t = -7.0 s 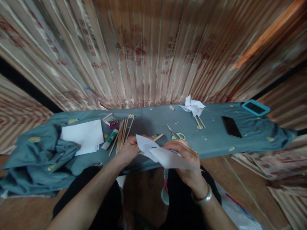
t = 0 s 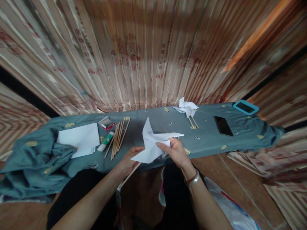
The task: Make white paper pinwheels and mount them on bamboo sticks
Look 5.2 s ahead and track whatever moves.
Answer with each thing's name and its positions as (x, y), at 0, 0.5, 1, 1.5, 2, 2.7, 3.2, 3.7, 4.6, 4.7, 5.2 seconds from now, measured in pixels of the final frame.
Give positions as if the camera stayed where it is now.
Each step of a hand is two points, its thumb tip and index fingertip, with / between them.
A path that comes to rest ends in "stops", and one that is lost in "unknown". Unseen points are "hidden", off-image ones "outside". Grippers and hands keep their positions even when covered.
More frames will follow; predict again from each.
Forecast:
white paper pinwheel: (154, 144) (141, 155) (138, 154) (139, 157) (140, 154) (140, 152) stops
bamboo stick: (134, 170) (133, 180) (133, 187) (136, 189) (134, 189) (136, 183) (137, 181) (137, 182) (136, 182) (136, 182) (139, 183)
right hand: (156, 143)/(156, 143) (141, 157)/(145, 155) (140, 158)/(144, 154) (141, 158)/(145, 155) (141, 156)/(142, 153) (141, 153)/(140, 150) (141, 152)/(140, 150) (141, 153)/(142, 148) stops

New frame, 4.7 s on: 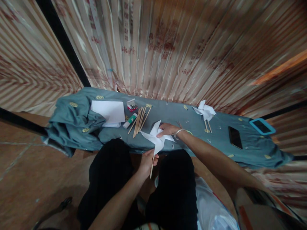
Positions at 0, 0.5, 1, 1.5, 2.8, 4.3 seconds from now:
white paper pinwheel: (156, 137) (157, 137) (157, 137) (157, 138) (158, 132) (172, 108)
bamboo stick: (153, 158) (156, 160) (156, 159) (156, 159) (156, 156) (166, 130)
left hand: (159, 150)/(157, 154) (160, 155)/(161, 158) (159, 152)/(161, 158) (158, 151)/(162, 159) (161, 150)/(162, 154) (171, 127)/(168, 134)
right hand: (158, 138)/(158, 135) (158, 138)/(159, 136) (158, 137)/(160, 136) (158, 137)/(160, 137) (164, 126)/(163, 128) (166, 125)/(165, 126)

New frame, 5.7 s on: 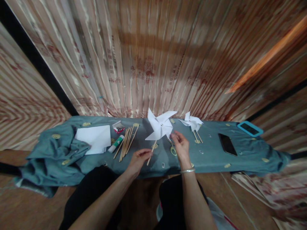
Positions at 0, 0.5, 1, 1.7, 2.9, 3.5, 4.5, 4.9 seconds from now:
right hand: (172, 134)/(173, 131) (166, 137)/(169, 135) (161, 139)/(164, 138) (178, 136)/(177, 136) (162, 138)/(161, 142) (157, 140)/(156, 146) (173, 136)/(173, 134) (170, 137)/(170, 138)

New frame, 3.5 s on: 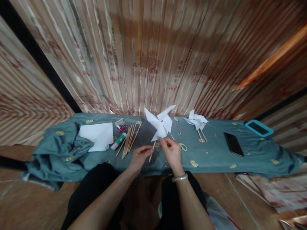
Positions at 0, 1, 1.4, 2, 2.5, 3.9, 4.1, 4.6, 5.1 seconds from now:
white paper pinwheel: (161, 121) (164, 123) (163, 124) (163, 123) (163, 124) (170, 137) (166, 138) (160, 146) (160, 150)
bamboo stick: (154, 144) (156, 144) (156, 144) (155, 144) (155, 146) (159, 161) (157, 161) (155, 169) (156, 171)
left hand: (155, 150)/(153, 149) (157, 152)/(155, 150) (157, 151)/(154, 149) (157, 151)/(154, 149) (158, 152)/(155, 150) (160, 167)/(158, 165) (158, 168)/(157, 167) (156, 176)/(155, 176) (156, 176)/(156, 178)
right hand: (160, 138)/(159, 144) (177, 134)/(176, 132) (174, 135)/(173, 136) (168, 137)/(168, 139) (164, 138)/(163, 141) (174, 137)/(172, 139) (177, 137)/(175, 137) (161, 142)/(166, 144) (161, 149)/(164, 145)

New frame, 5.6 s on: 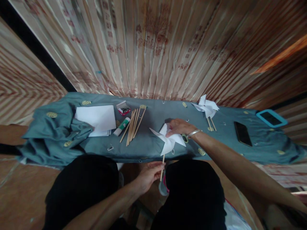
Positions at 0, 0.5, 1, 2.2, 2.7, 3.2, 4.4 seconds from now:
white paper pinwheel: (167, 138) (167, 137) (166, 137) (164, 135) (164, 124) (159, 110) (154, 105)
bamboo stick: (164, 159) (165, 159) (165, 159) (163, 157) (163, 147) (158, 135) (155, 131)
left hand: (167, 165)/(165, 165) (169, 165)/(169, 170) (168, 162)/(168, 173) (167, 161)/(168, 171) (166, 154)/(167, 161) (161, 141)/(162, 148) (159, 138)/(160, 144)
right hand: (167, 137)/(170, 134) (167, 138)/(170, 132) (167, 137)/(170, 132) (165, 135)/(171, 133) (176, 110)/(171, 120) (177, 115)/(176, 115) (160, 129)/(161, 134)

